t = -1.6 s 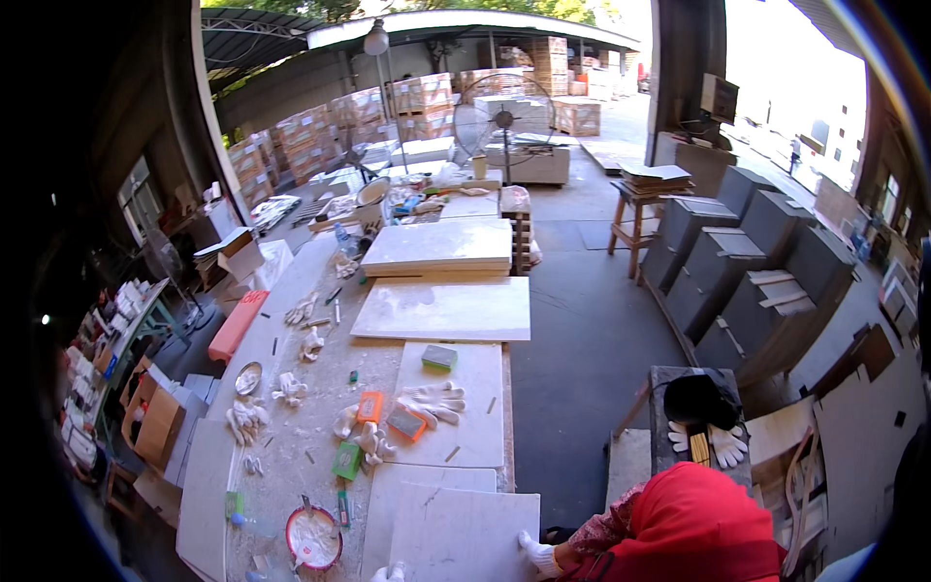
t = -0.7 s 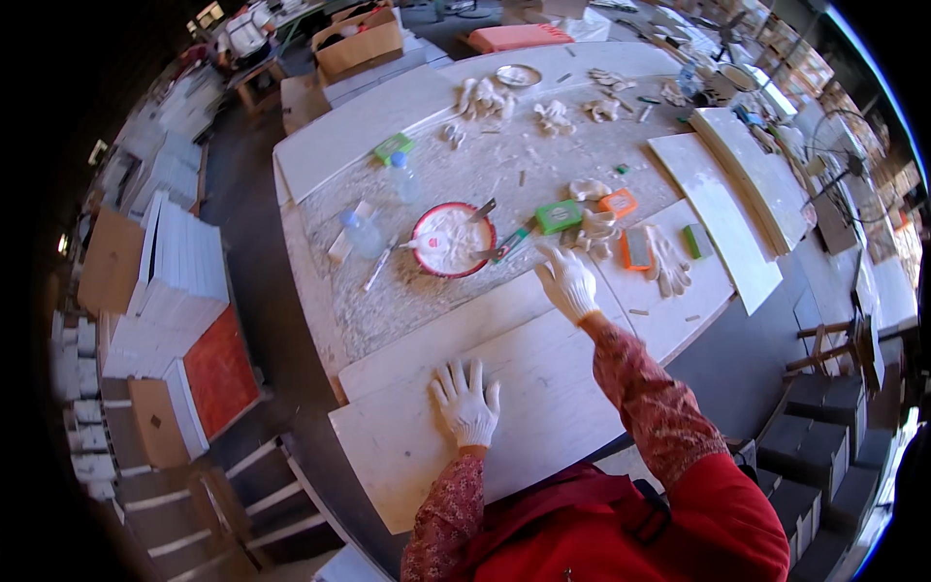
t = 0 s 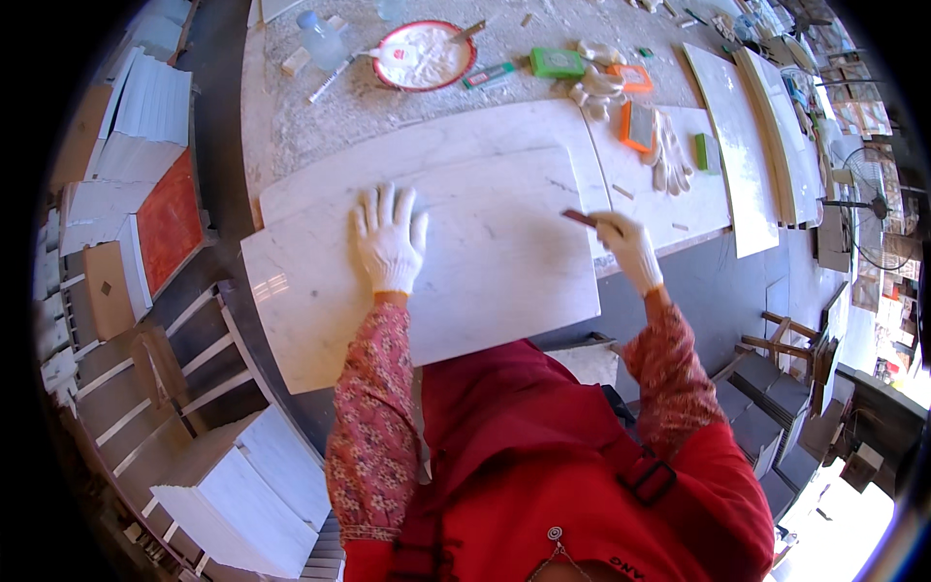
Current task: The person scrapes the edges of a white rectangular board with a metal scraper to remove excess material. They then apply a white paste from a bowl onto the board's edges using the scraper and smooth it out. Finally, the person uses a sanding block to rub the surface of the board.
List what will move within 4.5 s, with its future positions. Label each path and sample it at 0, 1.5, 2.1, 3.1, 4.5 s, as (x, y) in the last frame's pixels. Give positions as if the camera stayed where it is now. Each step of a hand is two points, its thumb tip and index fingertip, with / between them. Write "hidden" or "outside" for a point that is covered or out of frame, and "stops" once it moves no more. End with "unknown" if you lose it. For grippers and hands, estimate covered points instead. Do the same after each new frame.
white rectangular marble board: (422, 265) (444, 278) (445, 265) stops
flat metal scraper blade: (582, 218) (590, 293) (584, 319) (578, 313) (596, 310)
left hand: (423, 214)/(408, 189) (524, 258)/(510, 228) (526, 268)/(517, 237) (525, 265)/(515, 232) (527, 259)/(510, 226)
right hand: (602, 223)/(595, 217) (605, 311)/(600, 297) (598, 338)/(593, 325) (593, 327)/(589, 316) (597, 328)/(601, 312)

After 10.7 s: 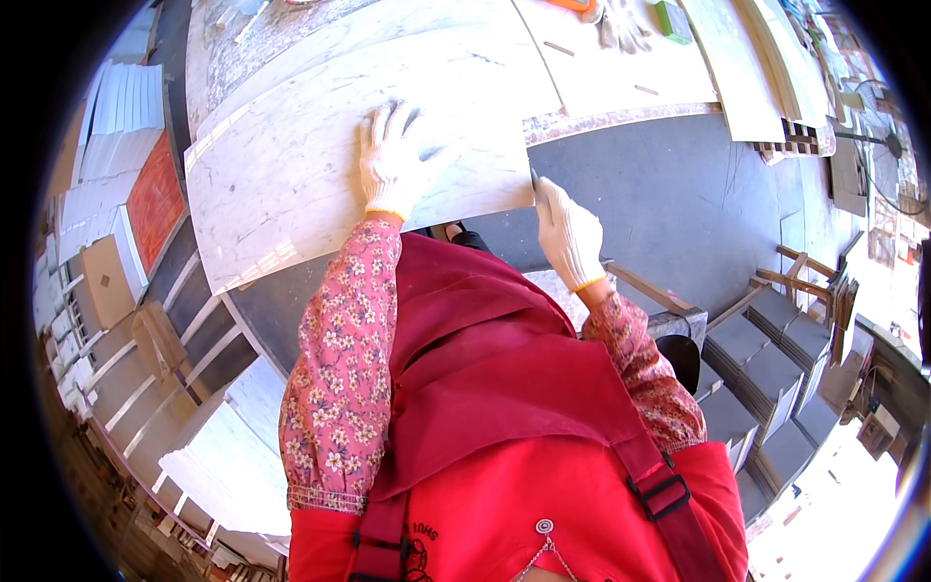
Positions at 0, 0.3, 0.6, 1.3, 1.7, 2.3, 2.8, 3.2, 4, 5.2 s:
white rectangular marble board: (359, 150) (359, 148) (358, 150) (356, 161) (354, 153) (349, 156) (362, 146) (353, 134) (328, 109) (278, 85)
flat metal scraper blade: (535, 183) (539, 195) (538, 193) (534, 190) (533, 192) (549, 185) (536, 139) (522, 118) (580, 110) (423, 54)
left hand: (452, 148)/(426, 114) (452, 148)/(426, 114) (453, 147)/(427, 112) (453, 147)/(427, 112) (452, 149)/(424, 112) (448, 159)/(419, 110) (424, 195)/(443, 153) (392, 186)/(422, 143) (312, 155)/(368, 119) (311, 78)/(286, 59)
right hand: (541, 202)/(543, 182) (542, 216)/(545, 191) (541, 216)/(544, 194) (535, 209)/(538, 188) (538, 213)/(538, 194) (554, 204)/(561, 187) (545, 158)/(537, 147) (529, 127)/(516, 111) (592, 153)/(570, 128) (464, 15)/(440, 18)

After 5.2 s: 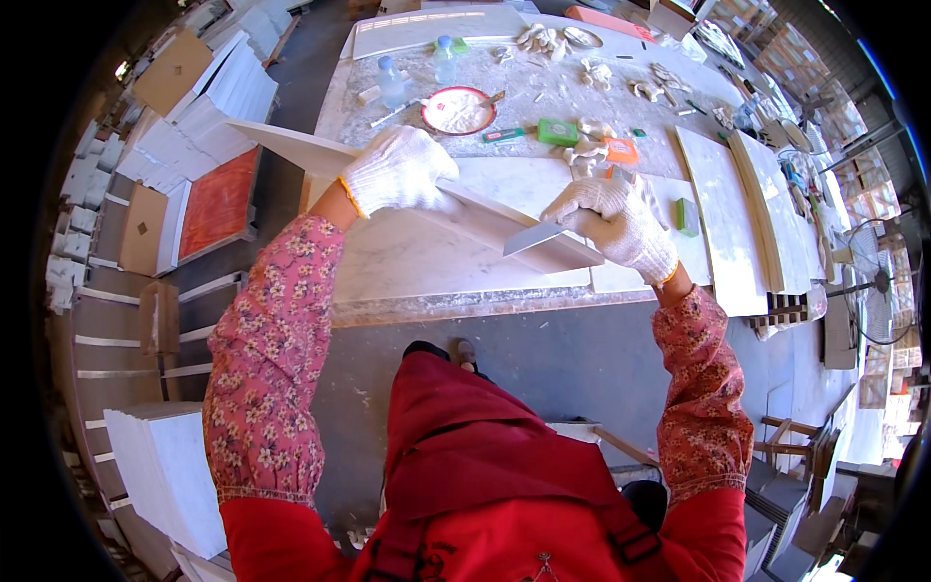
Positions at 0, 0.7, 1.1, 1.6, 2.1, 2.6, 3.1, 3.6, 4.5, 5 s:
flat metal scraper blade: (535, 234) (565, 248) (652, 243) (550, 221) (546, 211) (566, 243) (575, 229) (599, 226) (621, 218) (607, 214)
left hand: (453, 210)/(439, 185) (455, 200)/(442, 181) (462, 194)/(444, 170) (459, 198)/(439, 171) (460, 200)/(440, 174) (453, 206)/(446, 177) (462, 200)/(431, 175) (465, 202)/(443, 169) (472, 200)/(447, 174) (465, 202)/(438, 176)
right hand: (562, 219)/(550, 216) (603, 232)/(586, 233) (676, 255)/(666, 249) (587, 210)/(576, 208) (582, 204)/(571, 199) (608, 229)/(596, 231) (614, 232)/(607, 229) (628, 248)/(624, 247) (644, 247)/(638, 232) (628, 242)/(625, 232)

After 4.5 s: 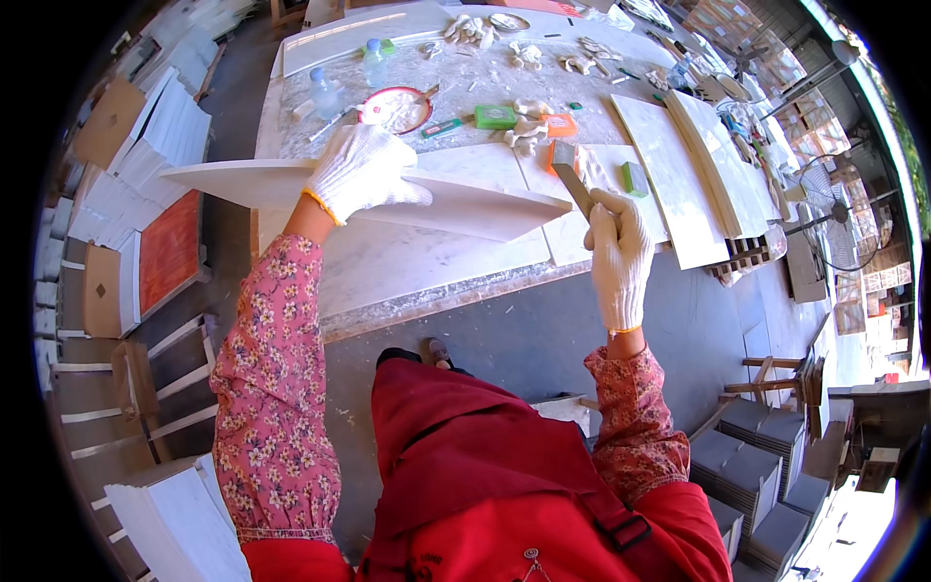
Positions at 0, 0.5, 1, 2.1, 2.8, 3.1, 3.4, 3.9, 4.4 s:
white rectangular marble board: (381, 196) (377, 196) (380, 198) (393, 175) (403, 166) (397, 169) (397, 190) (405, 283) (409, 275)
flat metal scraper blade: (575, 188) (560, 186) (470, 254) (554, 147) (575, 159) (572, 166) (572, 284) (577, 342) (551, 325)
left hand: (424, 195)/(395, 173) (417, 197)/(387, 177) (419, 198)/(388, 178) (433, 152)/(420, 126) (439, 142)/(413, 119) (432, 150)/(413, 124) (416, 192)/(399, 171) (436, 336)/(454, 316) (463, 292)/(457, 257)
right hand: (601, 211)/(593, 199) (585, 210)/(580, 200) (499, 272)/(496, 266) (592, 158)/(568, 144) (593, 178)/(595, 164) (588, 184)/(577, 177) (586, 292)/(582, 297) (587, 353)/(579, 356) (552, 343)/(556, 334)

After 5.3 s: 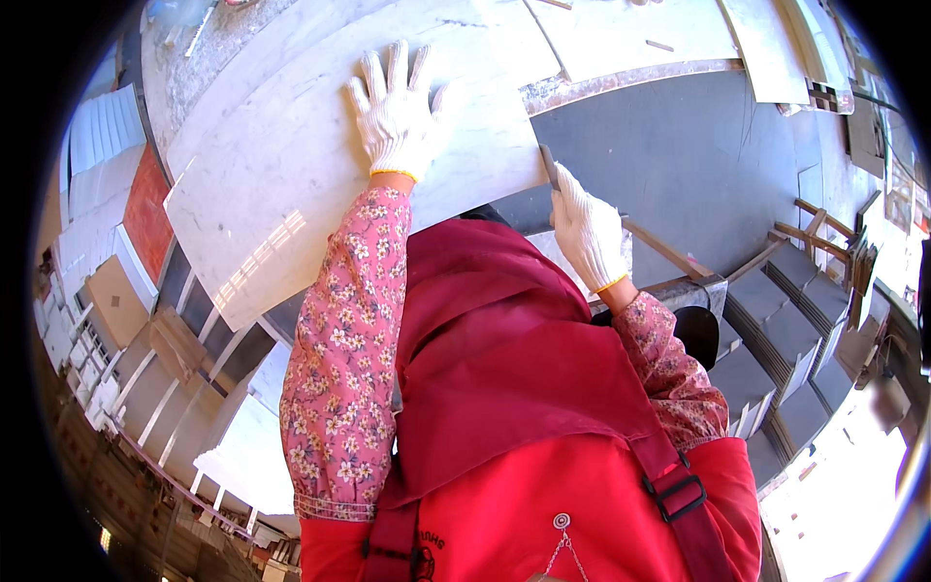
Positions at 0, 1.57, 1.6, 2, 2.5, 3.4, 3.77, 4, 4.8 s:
flat metal scraper blade: (550, 166) (543, 163) (548, 171) (551, 163) (546, 164) (546, 161) (527, 116) (570, 141) (553, 114)
right hand: (555, 195)/(559, 167) (551, 191)/(552, 166) (554, 197)/(555, 172) (555, 195)/(560, 168) (549, 192)/(554, 164) (546, 187)/(550, 155) (536, 161)/(534, 123) (567, 162)/(563, 158) (565, 142)/(551, 126)

